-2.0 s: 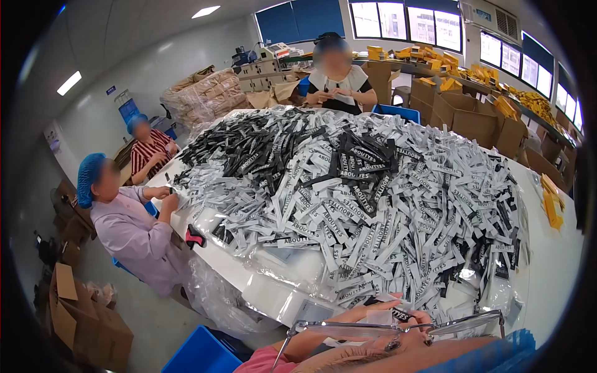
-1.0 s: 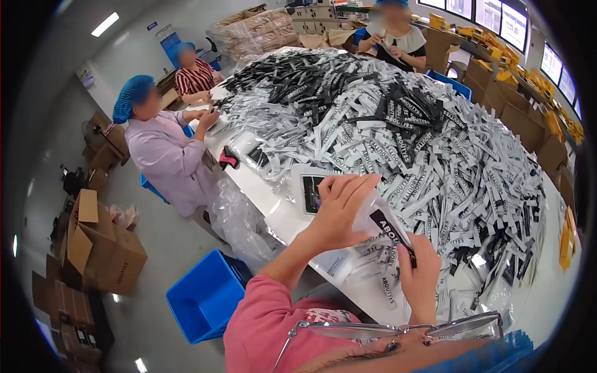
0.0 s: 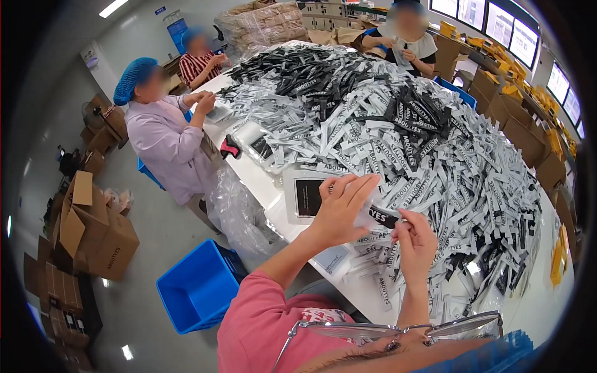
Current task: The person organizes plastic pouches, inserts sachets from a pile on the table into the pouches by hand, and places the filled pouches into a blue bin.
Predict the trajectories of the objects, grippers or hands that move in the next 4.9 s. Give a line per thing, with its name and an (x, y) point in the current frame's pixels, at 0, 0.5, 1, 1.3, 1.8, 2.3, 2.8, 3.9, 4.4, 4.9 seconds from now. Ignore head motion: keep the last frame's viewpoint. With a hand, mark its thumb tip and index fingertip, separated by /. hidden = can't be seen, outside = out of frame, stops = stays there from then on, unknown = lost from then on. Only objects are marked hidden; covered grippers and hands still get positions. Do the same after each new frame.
translucent pouch with black label: (322, 198) (332, 202) (342, 213) (363, 244) (375, 275) (374, 274) (415, 299) (395, 296) (391, 328) outside
left hand: (364, 229)/(376, 179) (366, 234)/(380, 189) (378, 247)/(391, 201) (389, 281)/(414, 246) (389, 319)/(425, 299) (398, 316)/(426, 293) (405, 304)/(405, 296) (388, 300)/(389, 294) (400, 309)/(399, 310) (399, 312)/(405, 312)
right hand: (395, 229)/(401, 212) (389, 222)/(394, 211) (383, 251)/(392, 230) (403, 287)/(410, 269) (416, 298)/(421, 286) (417, 299)/(421, 289) (418, 301)/(420, 292) (412, 304)/(412, 298) (410, 341)/(411, 336) outside

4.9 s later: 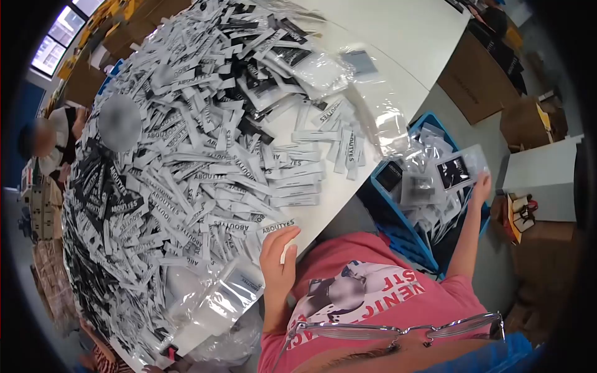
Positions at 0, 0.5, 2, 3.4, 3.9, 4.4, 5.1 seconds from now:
stack of plastic pouches: (229, 294) (229, 294) (249, 311) (219, 310) (228, 290) (235, 284) (239, 285)
left hand: (292, 245)/(294, 233) (205, 331)/(196, 328) (243, 323)/(240, 311) (239, 326)/(193, 332) (229, 314)/(200, 314) (230, 311)/(204, 309) (243, 316)/(211, 309)
right hand: (484, 172)/(482, 174) (287, 241)/(278, 237) (236, 315)/(215, 306) (237, 308)/(222, 306) (256, 289)/(225, 276) (265, 291)/(235, 246) (254, 289)/(236, 260)

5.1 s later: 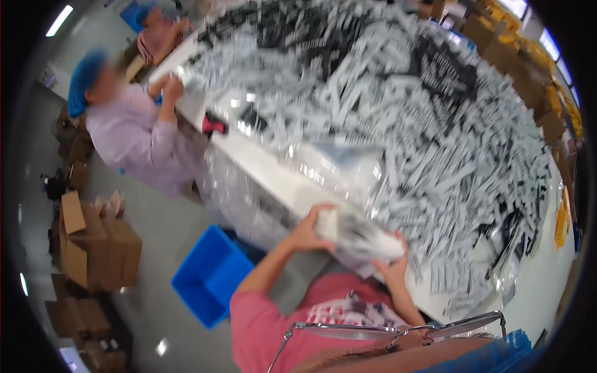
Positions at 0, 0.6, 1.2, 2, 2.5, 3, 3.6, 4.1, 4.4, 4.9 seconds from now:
stack of plastic pouches: (360, 236) (355, 218) (323, 200) (327, 220) (329, 212) (333, 214) (335, 217) (329, 217) stops
translucent pouch with black label: hidden hidden hidden hidden hidden hidden hidden (397, 243) (412, 232) (439, 278)
left hand: (335, 248)/(330, 206) (329, 236)/(306, 180) (308, 211)/(308, 200) (318, 224)/(324, 220) (307, 237)/(309, 229) (294, 222)/(296, 218) (305, 224)/(295, 207) (293, 208)/(282, 193) (285, 196)/(271, 185) (431, 300)/(425, 294)
right hand: (372, 260)/(395, 236) (372, 239)/(380, 224) (334, 200)/(344, 153) (346, 257)/(349, 227) (343, 255)/(341, 236) (350, 260)/(350, 237) (365, 257)/(358, 244) (430, 248)/(428, 242) (451, 252)/(446, 249) (443, 293)/(442, 292)

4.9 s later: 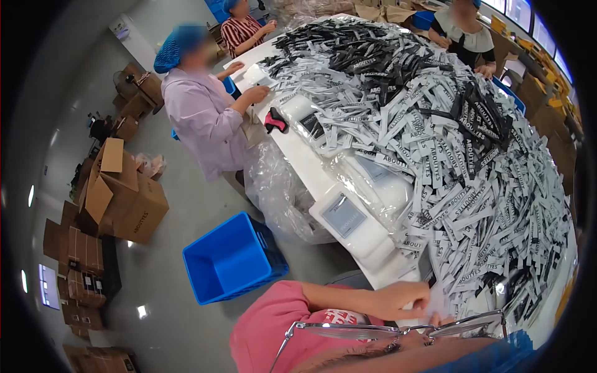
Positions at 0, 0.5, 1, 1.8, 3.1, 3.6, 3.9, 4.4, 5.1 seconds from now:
translucent pouch with black label: (434, 300) hidden hidden (451, 313) (436, 344) (437, 330) (432, 332) (440, 333) (437, 324)
black sachet: hidden hidden hidden hidden hidden (471, 313) (449, 329) (458, 330) (452, 314)
white sachet: hidden hidden hidden hidden hidden hidden hidden (465, 324) (458, 314)
left hand: (421, 315)/(417, 310) (424, 333)/(419, 328) (420, 354)/(426, 344) (438, 317)/(444, 308) (421, 350)/(455, 336) (422, 347)/(456, 328) (422, 345)/(446, 329) (426, 345)/(457, 333) (423, 335)/(456, 325)
right hand: (434, 319)/(434, 319) (416, 342)/(422, 337) (409, 347)/(410, 349) (448, 316)/(453, 313) (460, 344)/(461, 337) (464, 324)/(464, 323) (453, 338)/(455, 335) (464, 331)/(462, 326) (447, 325)/(450, 314)

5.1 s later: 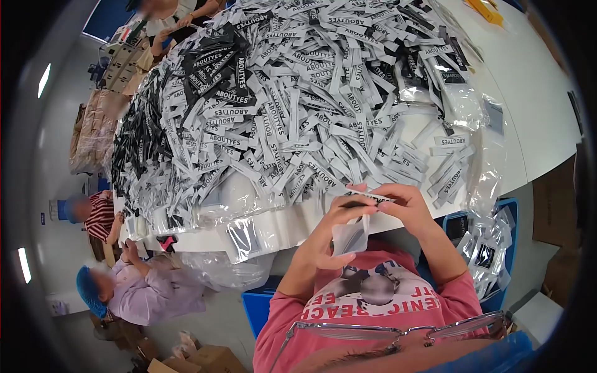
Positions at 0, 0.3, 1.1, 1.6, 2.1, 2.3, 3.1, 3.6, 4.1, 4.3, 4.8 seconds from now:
translucent pouch with black label: (350, 237) (350, 249) (256, 213) (283, 237) (296, 247) (311, 243) (371, 244) (368, 235) (393, 243) (400, 247) (492, 261)
black sachet: (362, 202) (367, 221) (350, 200) (341, 230) hidden hidden hidden hidden hidden hidden hidden
white sachet: (368, 195) (360, 207) hidden hidden hidden hidden hidden hidden hidden hidden hidden
left hand: (351, 259)/(372, 210) (348, 272)/(374, 226) (323, 217)/(276, 180) (341, 234)/(298, 208) (350, 248)/(310, 228) (359, 250)/(330, 229) (358, 235)/(354, 224) (365, 236)/(359, 231) (388, 239)/(385, 236) (391, 240)/(389, 237) (360, 228)/(360, 215)
right hand: (379, 208)/(370, 197) (372, 212)/(365, 207) (375, 207)/(361, 192) (352, 231)/(346, 213) (343, 242)/(338, 225) (346, 247)/(338, 232) (386, 225)/(380, 224) (382, 232)/(381, 226) (411, 245)/(410, 239) (420, 251)/(418, 246) (509, 263)/(516, 258)

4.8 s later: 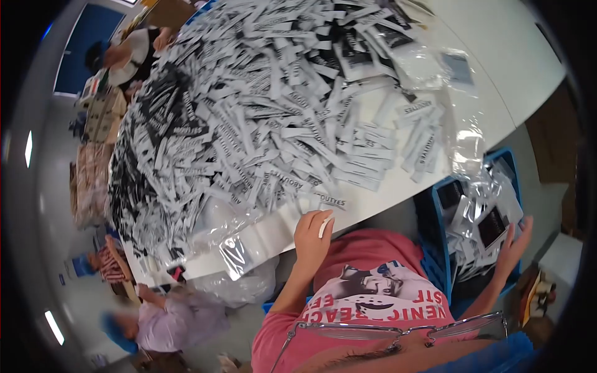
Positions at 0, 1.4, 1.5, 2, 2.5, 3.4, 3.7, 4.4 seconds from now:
white sachet: hidden hidden hidden hidden hidden hidden (373, 160) (311, 204)
left hand: (333, 223)/(329, 211) (353, 204)/(340, 185) (365, 201)/(353, 179) (362, 184)/(353, 155) (358, 175)/(348, 147) (317, 208)/(324, 205) (317, 204)/(320, 198) (298, 212)/(306, 194)
right hand: (512, 223)/(519, 215) (341, 80)/(336, 74) (327, 64)/(331, 59) (313, 62)/(315, 52) (346, 97)/(326, 60) (344, 207)/(346, 201) (373, 171)/(375, 163) (321, 220)/(322, 218)

